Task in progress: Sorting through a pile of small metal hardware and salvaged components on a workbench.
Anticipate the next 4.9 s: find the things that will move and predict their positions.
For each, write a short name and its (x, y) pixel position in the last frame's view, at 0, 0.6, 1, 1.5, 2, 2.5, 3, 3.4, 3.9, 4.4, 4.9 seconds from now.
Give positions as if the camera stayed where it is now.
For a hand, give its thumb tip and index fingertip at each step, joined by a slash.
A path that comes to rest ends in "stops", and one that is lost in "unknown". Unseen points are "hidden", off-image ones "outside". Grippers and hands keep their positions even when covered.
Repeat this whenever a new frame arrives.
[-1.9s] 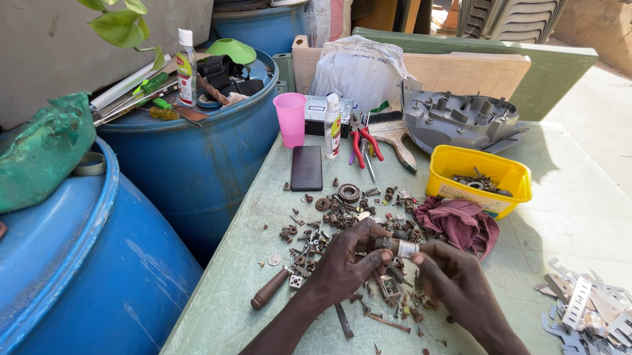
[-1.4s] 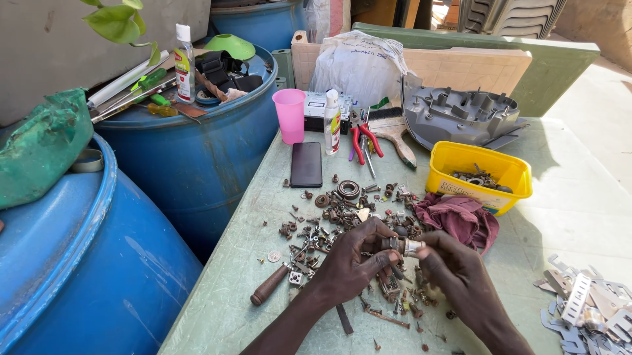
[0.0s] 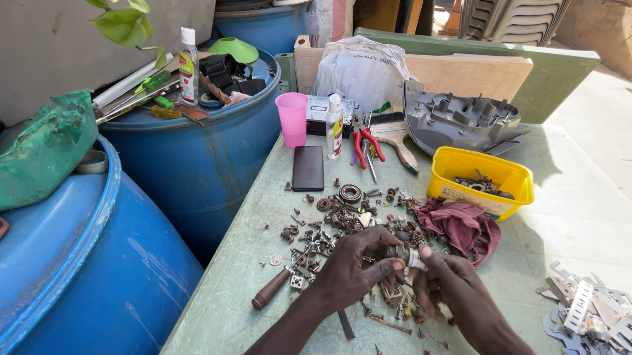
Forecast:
cylindrical metal fitting with silver end: (406, 256) (408, 262) (408, 264) (403, 266) (403, 261) (438, 214) (460, 181) hidden hidden hidden hidden
left hand: (401, 263)/(401, 250) (402, 252)/(403, 257) (404, 252)/(411, 254) (401, 247)/(401, 265) (399, 244)/(402, 262) (381, 234)/(391, 234) (359, 224)/(367, 216) (363, 225)/(370, 217) (362, 227)/(370, 218) (360, 226)/(370, 222) (361, 225)/(372, 223)
right hand: (414, 253)/(417, 279) (401, 268)/(401, 263) (400, 271)/(400, 268) (395, 279)/(400, 254) (399, 267)/(394, 253) (441, 217)/(442, 240) (468, 160)/(475, 160) (416, 200)/(404, 198) (403, 216)/(407, 213) (406, 212)/(407, 213) (418, 195)/(411, 193)

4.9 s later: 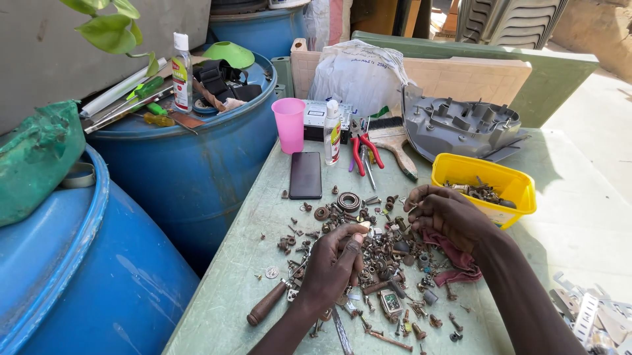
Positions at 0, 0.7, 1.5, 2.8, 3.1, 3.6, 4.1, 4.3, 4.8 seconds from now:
left hand: (362, 236)/(372, 234) (347, 225)/(358, 222) (339, 221)/(351, 217) (342, 224)/(354, 221) (372, 248)/(375, 232) (371, 249)/(373, 225) (369, 249)/(371, 225) (370, 251)/(374, 230) (361, 246)/(367, 226)
right hand: (420, 203)/(412, 201) (411, 226)/(408, 224) (415, 198)/(411, 204) (385, 188)/(391, 196) (417, 211)/(404, 227) (483, 148)/(473, 172) (455, 220)/(451, 220) (439, 259)/(428, 255) (449, 267)/(439, 258)

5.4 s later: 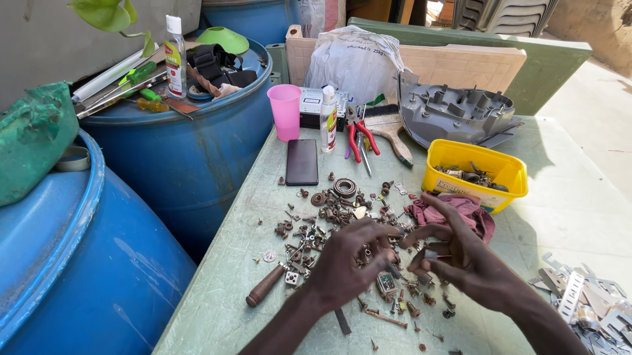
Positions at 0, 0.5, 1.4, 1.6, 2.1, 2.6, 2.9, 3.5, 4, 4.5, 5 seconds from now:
handful of dark metal pieces: (434, 256) (520, 287) outside outside outside hidden hidden hidden hidden hidden hidden
left hand: (389, 251)/(398, 231) (388, 253)/(400, 236) (407, 266)/(418, 252) (407, 265)/(418, 253) (412, 275)/(421, 256) (412, 274)/(422, 256) (410, 273)/(421, 256) stops
right hand: (423, 261)/(419, 200) (440, 254)/(430, 259) outside outside outside outside outside outside outside/(630, 352) (626, 344)/(623, 352) (624, 342)/(621, 352)

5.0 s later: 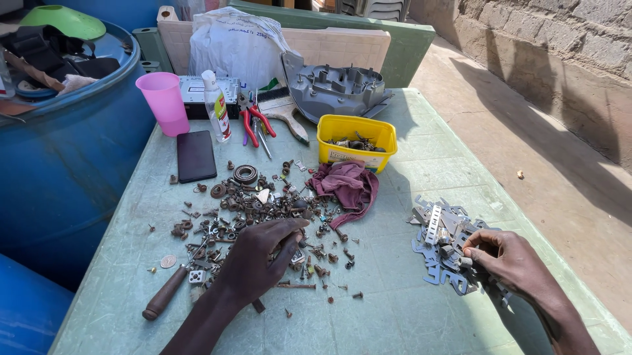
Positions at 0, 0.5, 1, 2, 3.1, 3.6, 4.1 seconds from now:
left hand: (299, 237)/(309, 221) (298, 239)/(308, 222) (297, 239)/(307, 223) (298, 240)/(308, 226) (237, 211)/(248, 195) (245, 217)/(256, 204) (293, 244)/(307, 231)
right hand: (465, 249)/(465, 257) (468, 241)/(466, 246) (468, 244)/(465, 248) (465, 236)/(466, 242) (291, 197)/(283, 198) (303, 218)/(290, 201) (314, 218)/(303, 207)

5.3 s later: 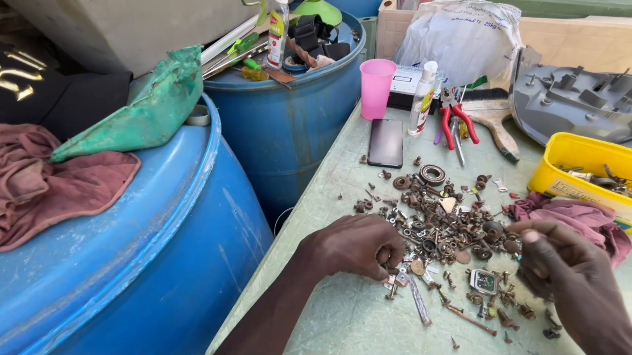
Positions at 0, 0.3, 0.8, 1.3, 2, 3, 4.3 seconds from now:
left hand: (377, 272)/(383, 270) (383, 279)/(393, 270) (381, 235)/(396, 223) (368, 194)/(382, 182) (350, 195)/(360, 184) (334, 171)/(321, 141) (361, 184)/(359, 155)
right hand: (524, 237)/(506, 233) (497, 253)/(484, 249) (399, 233)/(397, 222) (431, 197)/(422, 205) (434, 201)/(417, 213) (577, 164)/(576, 162) (478, 174)/(478, 176)

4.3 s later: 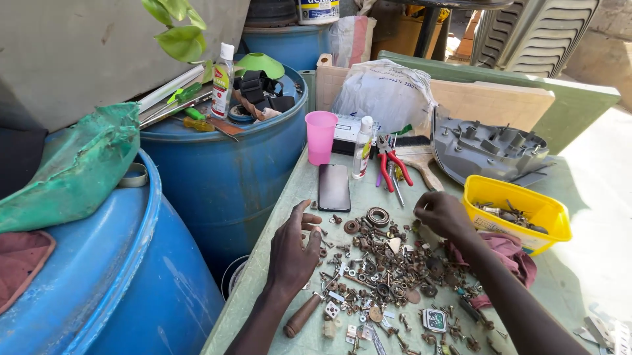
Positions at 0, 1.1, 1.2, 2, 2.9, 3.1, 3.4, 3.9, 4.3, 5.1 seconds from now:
handful of small nuts and washers: hidden (505, 279) (513, 279) hidden hidden hidden (528, 288) (489, 332) (500, 319) (467, 310)
left hand: (315, 230)/(311, 201) (431, 280)/(446, 270) (431, 272)/(442, 269) (459, 270)/(468, 261) (492, 305)/(495, 295) (480, 287)/(481, 272) (477, 354)/(477, 334) (467, 302)/(475, 279) (373, 253)/(378, 248) (341, 286)/(350, 279)
right hand: (415, 210)/(416, 212) (494, 246)/(491, 265) (498, 246)/(494, 265) (463, 264)/(459, 269) (487, 259)/(496, 283) (469, 271)/(476, 292) (512, 250)/(514, 269) (463, 287)/(456, 307) (478, 275)/(460, 286) (467, 285)/(460, 302)

